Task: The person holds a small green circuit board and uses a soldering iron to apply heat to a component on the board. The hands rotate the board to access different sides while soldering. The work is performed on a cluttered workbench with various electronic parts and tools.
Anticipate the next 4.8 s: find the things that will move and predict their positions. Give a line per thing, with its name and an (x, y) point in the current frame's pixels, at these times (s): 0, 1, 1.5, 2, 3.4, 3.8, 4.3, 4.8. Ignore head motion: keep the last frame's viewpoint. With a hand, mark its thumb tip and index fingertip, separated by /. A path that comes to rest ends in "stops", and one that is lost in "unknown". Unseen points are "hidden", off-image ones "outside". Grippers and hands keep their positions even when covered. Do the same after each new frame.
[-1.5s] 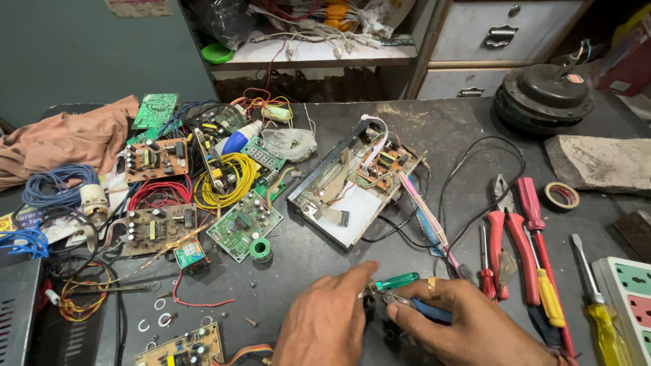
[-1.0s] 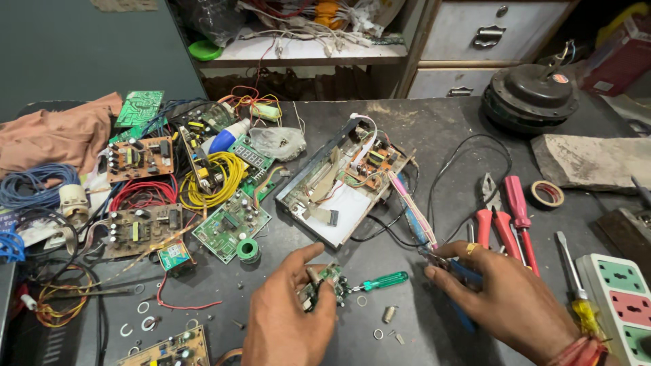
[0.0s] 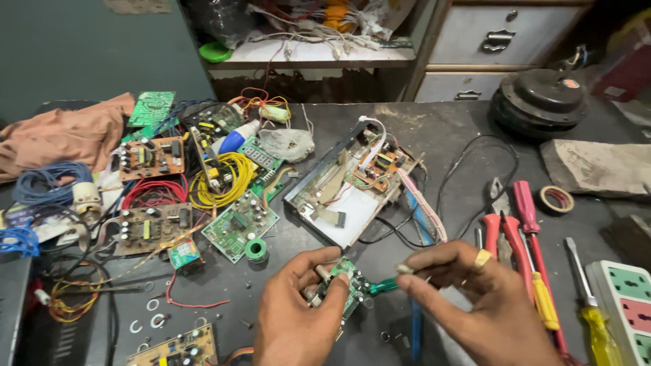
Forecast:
small green circuit board with sockets: (341, 288) (361, 304) (360, 293) (364, 293) (358, 284) (352, 279) (355, 280) (357, 282)
small cylindrical metal connector: (405, 269) (384, 271) (422, 263) (421, 262) (393, 274) (390, 273) stops
left hand: (345, 275)/(335, 249) (366, 281)/(369, 258) (363, 269)/(358, 249) (364, 272)/(361, 250) (365, 282)/(353, 238) (365, 279)/(337, 220) (367, 281)/(342, 224) (372, 283)/(352, 232)
right hand: (408, 289)/(415, 268) (408, 288)/(401, 268) (438, 274)/(414, 259) (441, 265)/(424, 268) (405, 286)/(397, 273) (403, 285)/(397, 272) (400, 286)/(401, 270) (396, 288)/(397, 275)

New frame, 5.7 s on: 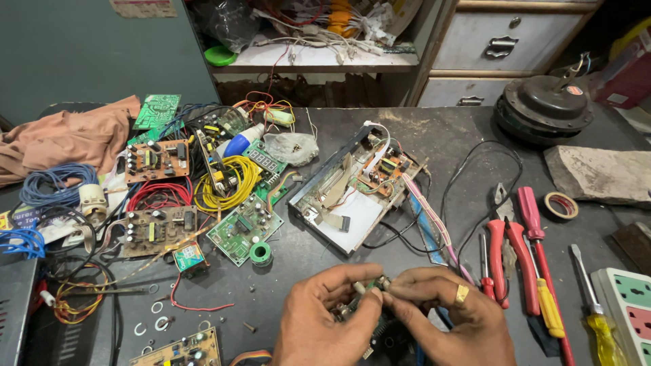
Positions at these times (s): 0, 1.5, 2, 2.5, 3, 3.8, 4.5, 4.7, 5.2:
small green circuit board with sockets: (364, 301) (366, 309) (365, 309) (363, 310) (360, 301) (366, 296) (364, 316) (366, 317) (367, 321)
small cylindrical metal connector: (384, 284) (387, 294) (387, 293) (388, 297) (390, 287) (394, 281) (391, 280) (384, 285) (379, 285)
left hand: (376, 295)/(379, 268) (385, 309)/(380, 271) (382, 308)/(381, 273) (381, 309)/(383, 280) (381, 296)/(379, 266) (363, 281)/(359, 254) (360, 286)/(362, 265) (362, 286)/(365, 270) (365, 289)/(370, 272)
right hand: (396, 305)/(397, 296) (393, 313)/(402, 286) (395, 313)/(413, 297) (396, 314)/(419, 302) (397, 305)/(415, 290) (398, 301)/(410, 271) (396, 302)/(412, 257) (391, 306)/(399, 275) (390, 311)/(392, 300)

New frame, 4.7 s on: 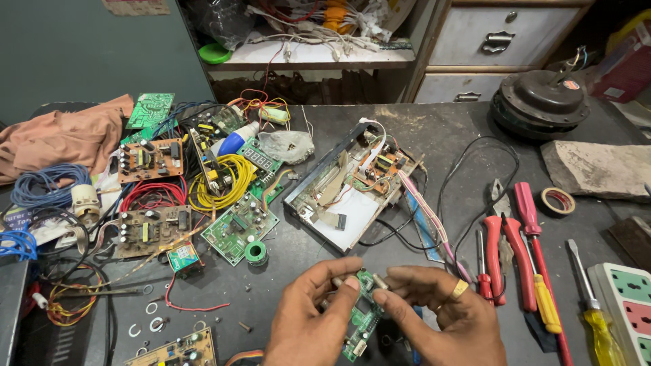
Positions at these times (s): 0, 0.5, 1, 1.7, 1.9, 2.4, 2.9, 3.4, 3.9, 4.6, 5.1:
small green circuit board with sockets: (361, 314) (363, 319) (361, 308) (355, 295) (355, 295) (356, 296) (360, 301) stops
small cylindrical metal connector: (379, 282) (374, 282) (401, 262) (378, 279) (376, 282) (381, 282) (384, 283) (382, 281) (383, 282) (381, 290) (386, 289)
left hand: (357, 284)/(361, 267) (360, 286)/(365, 269) (354, 279)/(354, 261) (364, 289)/(360, 254) (364, 289)/(360, 253) (365, 294)/(367, 258) (372, 297)/(372, 264) (374, 292)/(371, 259) (374, 294)/(372, 261) (372, 294)/(369, 261) (370, 298)/(368, 257)
right hand: (387, 302)/(394, 272) (385, 308)/(387, 297) (420, 276)/(410, 257) (393, 294)/(392, 279) (390, 295)/(394, 277) (397, 293)/(401, 266) (400, 294)/(408, 264) (394, 295)/(408, 256) (394, 298)/(413, 262) (394, 299)/(407, 269) (398, 296)/(413, 268)

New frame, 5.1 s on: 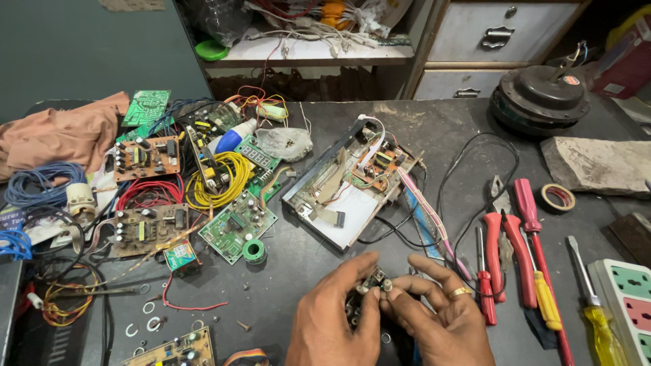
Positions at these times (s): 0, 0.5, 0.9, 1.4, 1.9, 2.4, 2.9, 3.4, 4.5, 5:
small green circuit board with sockets: (362, 295) (364, 296) (359, 309) (354, 304) (344, 297) (356, 285) (358, 290) (357, 295) (358, 292) (363, 298)
small cylindrical metal connector: (387, 286) (394, 292) (400, 290) (390, 282) (378, 274) (390, 267) (389, 268) (375, 274) (407, 259) (392, 270)
left hand: (371, 295)/(368, 254) (373, 295)/(373, 253) (373, 294)/(387, 279) (383, 284)/(380, 273) (369, 278)/(372, 259) (361, 286)/(346, 242) (365, 297)/(361, 248) (365, 299)/(358, 236) (367, 300)/(360, 232) (374, 304)/(362, 232)
right hand: (398, 293)/(413, 265) (405, 296)/(418, 263) (413, 290)/(424, 257) (410, 288)/(423, 251) (398, 291)/(400, 265) (409, 277)/(404, 254) (406, 282)/(395, 263) (391, 294)/(385, 273) (419, 269)/(417, 253) (409, 282)/(402, 265)

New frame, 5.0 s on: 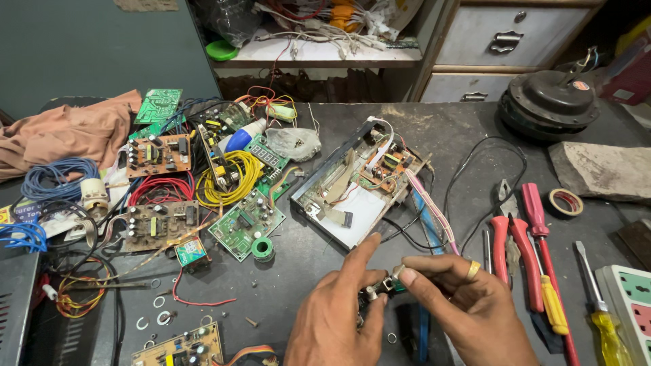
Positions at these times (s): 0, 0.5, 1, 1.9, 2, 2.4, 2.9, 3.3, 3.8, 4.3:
small green circuit board with sockets: (369, 298) (368, 301) (368, 304) (364, 314) (363, 313) (361, 313) (362, 315) (363, 316) stops
small cylindrical metal connector: (398, 271) (392, 286) (388, 290) (403, 290) (402, 288) (398, 292) (398, 297) (401, 303) (402, 307) (409, 312)
left hand: (380, 305)/(369, 233) (377, 309)/(369, 235) (380, 310)/(368, 231) (389, 304)/(337, 214) (387, 297)/(341, 221) (383, 292)/(338, 219) (385, 290)/(338, 225) (387, 295)/(338, 223) (390, 297)/(339, 223) (392, 303)/(340, 221)
right hand: (415, 284)/(408, 267) (408, 295)/(400, 275) (408, 303)/(396, 284) (419, 289)/(406, 283) (421, 290)/(408, 283) (420, 290)/(399, 280) (418, 295)/(398, 285) (416, 303)/(402, 290) (417, 312)/(404, 301) (423, 315)/(413, 298)

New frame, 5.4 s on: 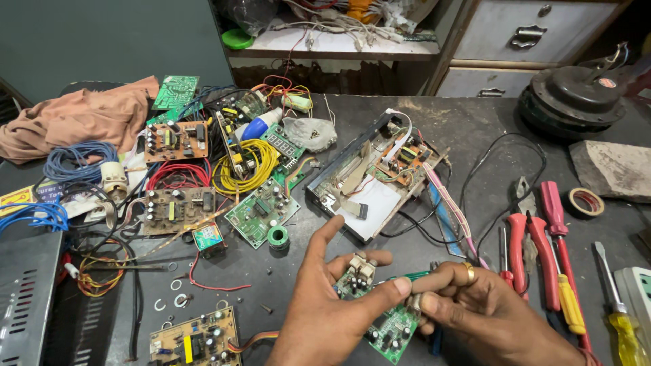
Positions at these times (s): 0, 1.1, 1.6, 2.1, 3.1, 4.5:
small green circuit board with sockets: (378, 309) (371, 296) (372, 297) (376, 299) (373, 298) (369, 301)
small cylindrical metal connector: (416, 302) (406, 282) (406, 282) (410, 283) (407, 284) (401, 288)
left hand: (399, 287)/(347, 218) (393, 269)/(336, 218) (393, 268)/(336, 218) (397, 275)/(338, 216) (392, 272)/(327, 216) (390, 271)/(323, 224)
right hand: (433, 301)/(412, 297) (426, 288)/(410, 275) (422, 286)/(405, 276) (428, 280)/(412, 281) (425, 282)/(410, 284) (419, 289)/(405, 290)

